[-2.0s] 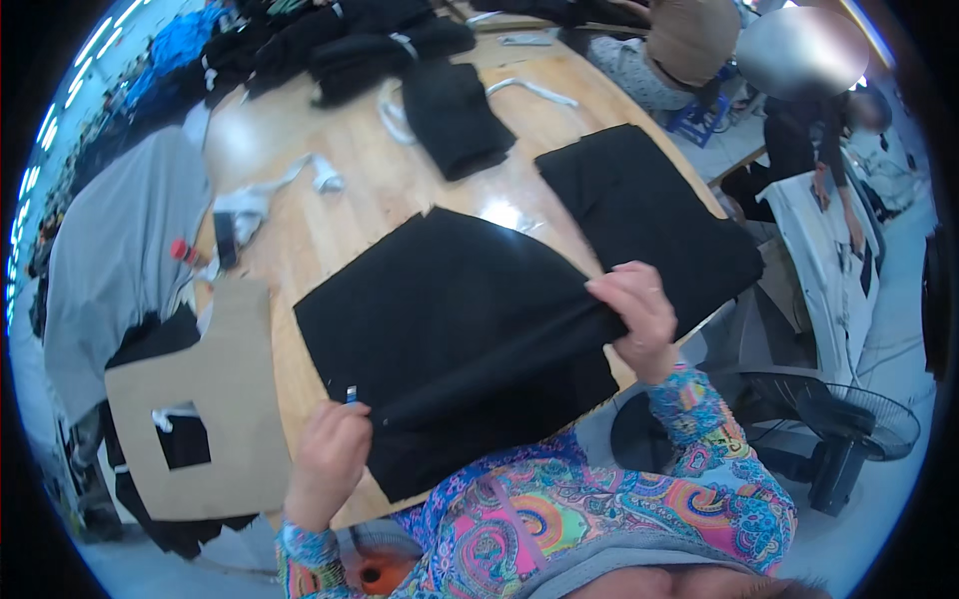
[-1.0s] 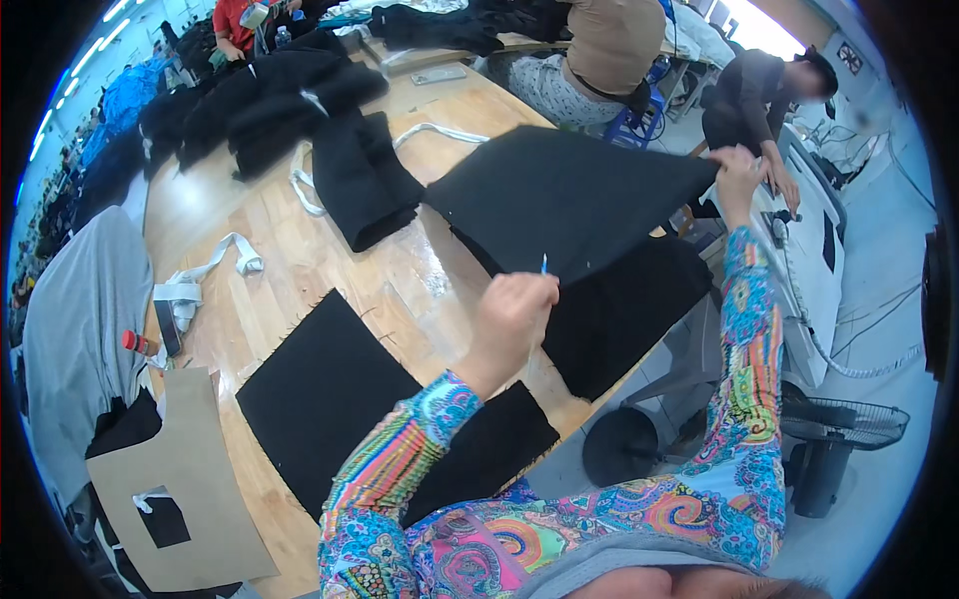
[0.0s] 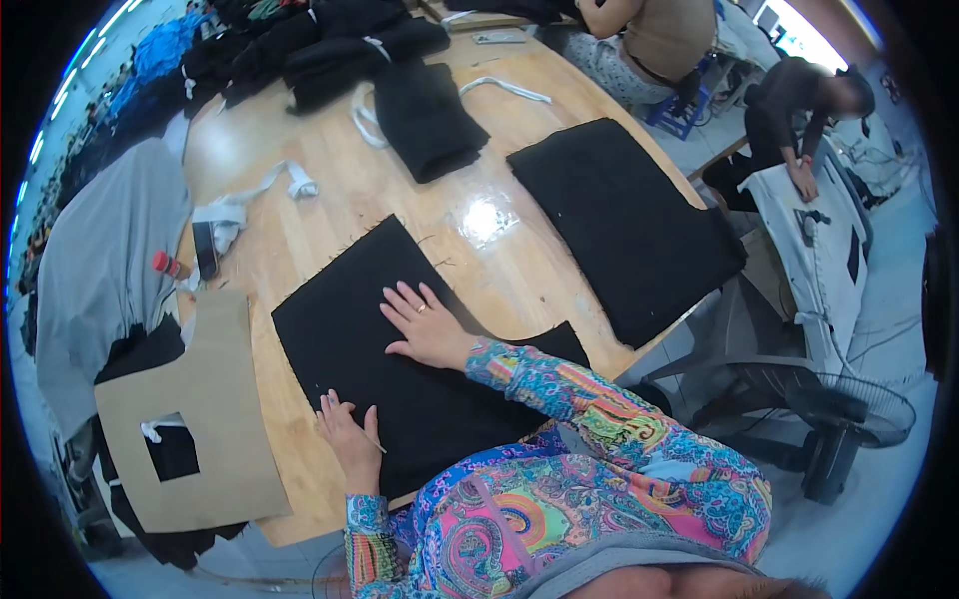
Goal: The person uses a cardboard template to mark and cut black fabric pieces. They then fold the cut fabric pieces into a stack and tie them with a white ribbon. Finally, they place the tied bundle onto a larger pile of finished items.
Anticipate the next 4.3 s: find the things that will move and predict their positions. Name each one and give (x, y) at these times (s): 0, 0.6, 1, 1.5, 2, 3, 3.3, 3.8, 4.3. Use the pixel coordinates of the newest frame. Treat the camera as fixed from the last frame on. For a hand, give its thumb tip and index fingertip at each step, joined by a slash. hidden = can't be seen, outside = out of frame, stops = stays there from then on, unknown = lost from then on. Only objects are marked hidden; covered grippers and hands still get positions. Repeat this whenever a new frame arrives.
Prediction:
black fabric panel: (397, 359) (397, 359) (397, 359) (397, 359) (397, 359) (402, 379) stops
cardboard template with pocket cutout: (195, 427) (190, 440) (198, 444) (141, 451) (139, 493) (190, 485) (191, 483) (193, 476) (195, 471)
thin white marking pen: (360, 428) (238, 523) (236, 531) (208, 573) outside outside outside hidden hidden
left hand: (368, 413)/(350, 410) (222, 496)/(219, 514) (223, 514)/(224, 532) (175, 550)/(187, 565) outside (173, 594)/outside (171, 592)/outside (160, 584)/(174, 598) (156, 581)/(167, 590)
right hand: (391, 351)/(387, 306) (387, 378)/(375, 331) (391, 440)/(365, 400) (403, 457)/(374, 420) (562, 372)/(572, 341) (567, 370)/(578, 359) (572, 368)/(581, 359) (576, 370)/(582, 339) (557, 394)/(551, 360)

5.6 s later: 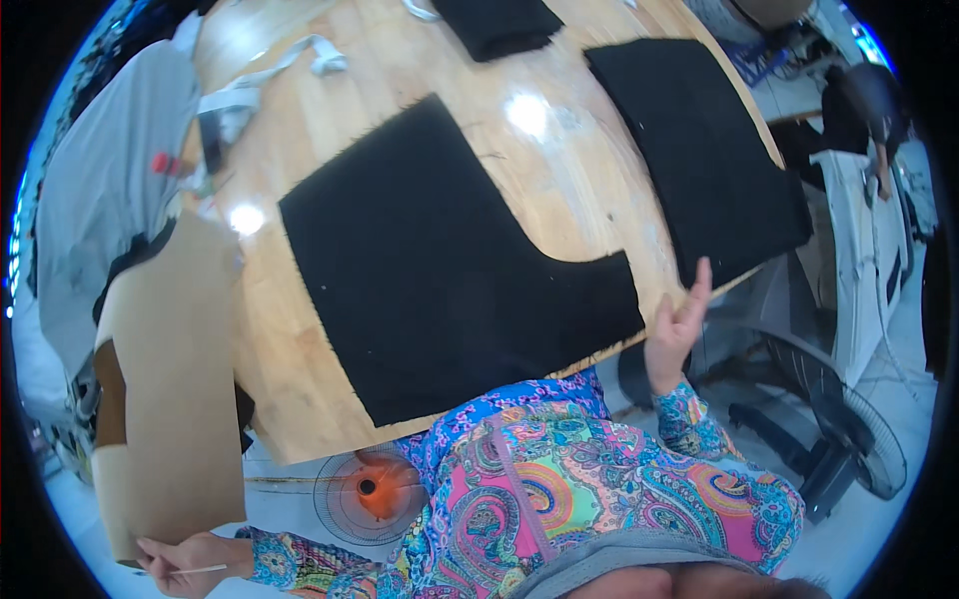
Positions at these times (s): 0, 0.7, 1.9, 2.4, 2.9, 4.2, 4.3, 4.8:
cardboard template with pocket cutout: (165, 397) (426, 251) (441, 255) (433, 260) (430, 257) (419, 271) (429, 262) (426, 267)
thin white marking pen: (189, 571) (298, 324) (343, 319) (345, 317) (342, 314) (374, 389) (372, 393) (393, 436)
left hand: (142, 541)/(156, 554) (310, 312)/(306, 329) (344, 309)/(334, 309) (345, 310)/(337, 307) (348, 306)/(336, 304) (376, 374)/(365, 380) (374, 380)/(364, 387) (398, 417)/(390, 426)
right hand: (665, 298)/(696, 261) (608, 172)/(565, 176) (520, 194)/(511, 149) (478, 194)/(461, 153) (414, 209)/(404, 172) unknown

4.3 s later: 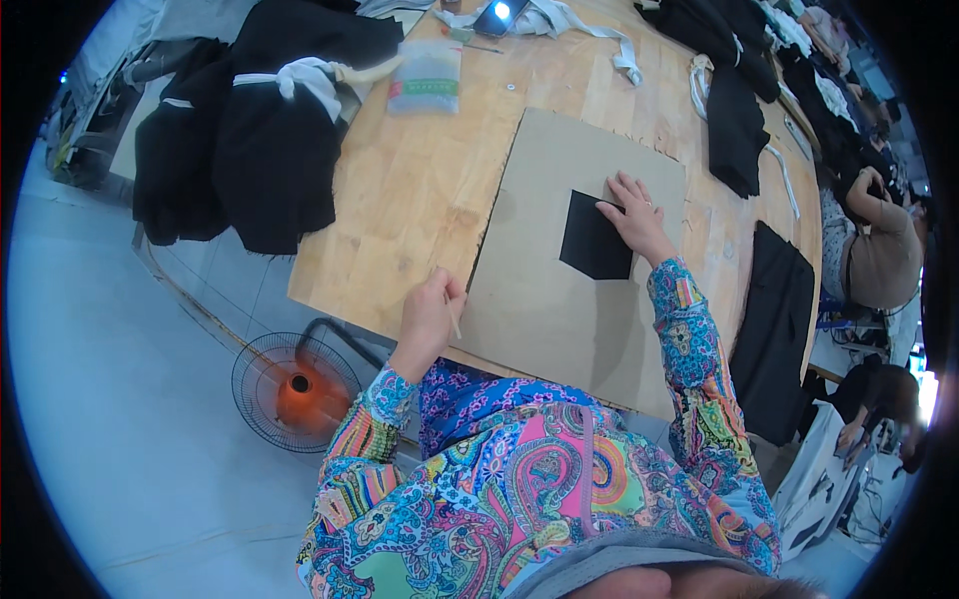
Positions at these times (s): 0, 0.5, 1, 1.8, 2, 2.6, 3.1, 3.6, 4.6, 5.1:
thin white marking pen: (450, 308) (436, 358) (434, 345) (429, 356) (428, 359) (424, 358) (411, 300) (587, 200) (597, 202) (597, 201)
left hand: (461, 300)/(447, 298) (457, 346)/(442, 348) (452, 337)/(439, 342) (445, 338)/(434, 346) (446, 340)/(434, 348) (443, 341)/(432, 349) (437, 300)/(432, 296) (606, 204)/(607, 198) (615, 209)/(610, 206) (613, 208)/(608, 205)
right hand: (599, 206)/(610, 182) (600, 207)/(611, 181) (603, 208)/(611, 181) (615, 216)/(607, 186) (614, 216)/(607, 187) (615, 218)/(606, 190) (623, 218)/(608, 186) (624, 221)/(609, 185) unknown

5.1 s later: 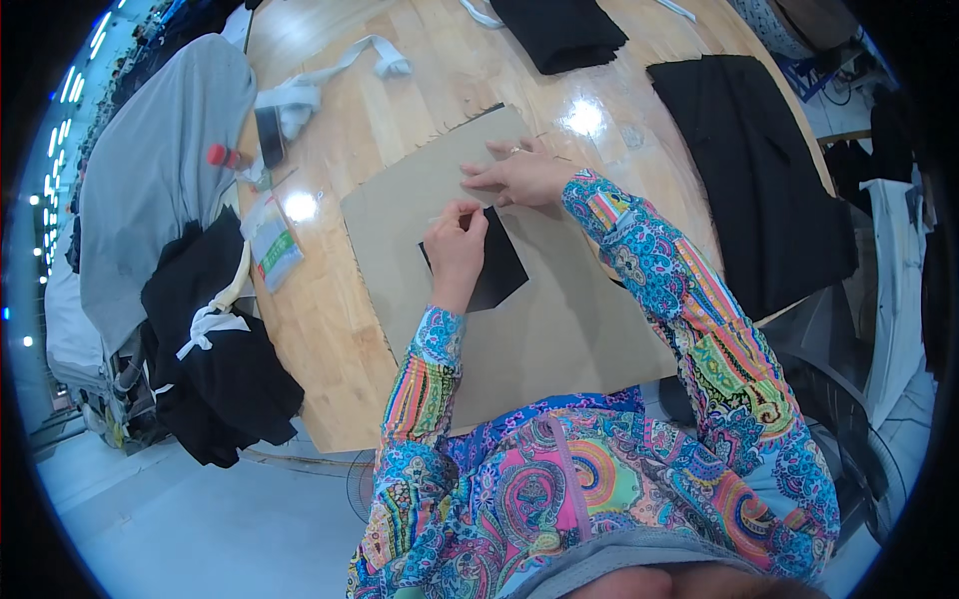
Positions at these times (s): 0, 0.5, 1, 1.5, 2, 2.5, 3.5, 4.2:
thin white marking pen: (460, 216) (461, 215) (465, 216) (389, 257) stops
left hand: (479, 208)/(476, 207) (479, 209)/(475, 207) (481, 209)/(477, 208) (412, 244)/(411, 245) (413, 246)/(411, 246) (415, 246)/(413, 246) (420, 256)/(414, 255) (416, 247)/(412, 248)

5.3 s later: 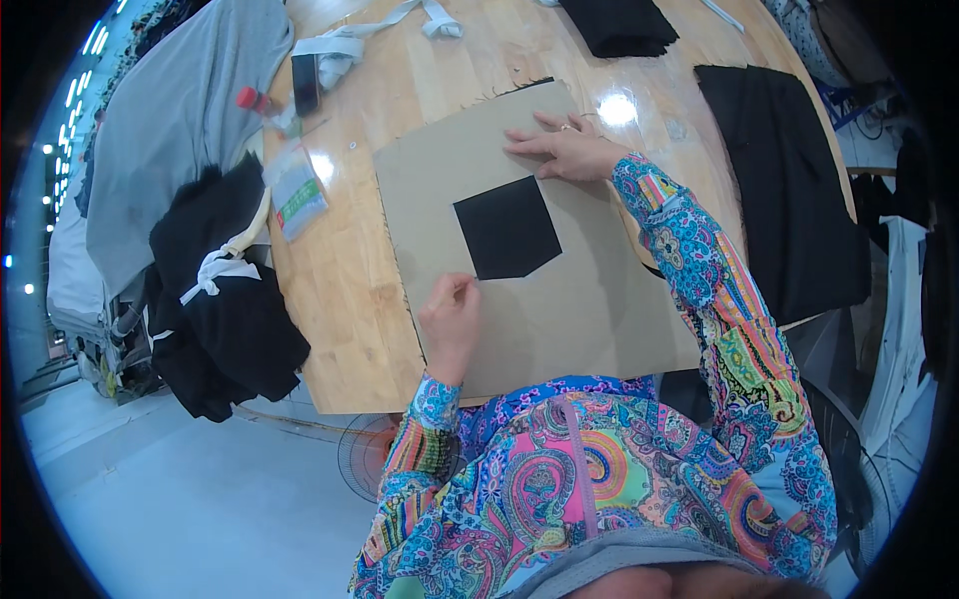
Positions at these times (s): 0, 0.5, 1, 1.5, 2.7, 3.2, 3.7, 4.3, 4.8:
thin white marking pen: (454, 295) (449, 272) (459, 295) (494, 292) (471, 291) (460, 294) (455, 293) (488, 284) (517, 276)
left hand: (469, 282)/(467, 280) (463, 260)/(460, 258) (477, 285)/(476, 284) (510, 282)/(509, 279) (490, 280)/(488, 279) (476, 283)/(474, 281) (472, 281)/(469, 280) (523, 277)/(521, 275) (526, 273)/(525, 269)

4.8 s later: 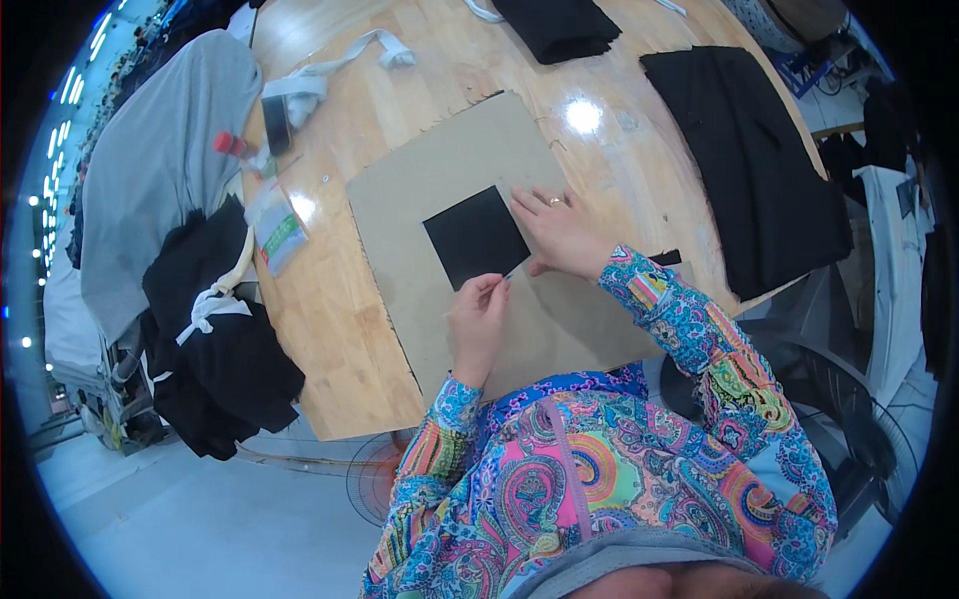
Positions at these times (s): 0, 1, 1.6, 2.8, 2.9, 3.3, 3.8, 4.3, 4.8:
thin white marking pen: (493, 288) (492, 287) (482, 293) (499, 278) (508, 270) (495, 282) (461, 258) (471, 202) (493, 237)
left hand: (501, 283)/(500, 280) (502, 281)/(502, 276) (495, 283)/(495, 277) (511, 269)/(507, 269) (519, 263)/(515, 261) (505, 276)/(503, 274) (481, 246)/(477, 247) (486, 193)/(483, 192) (505, 225)/(503, 220)

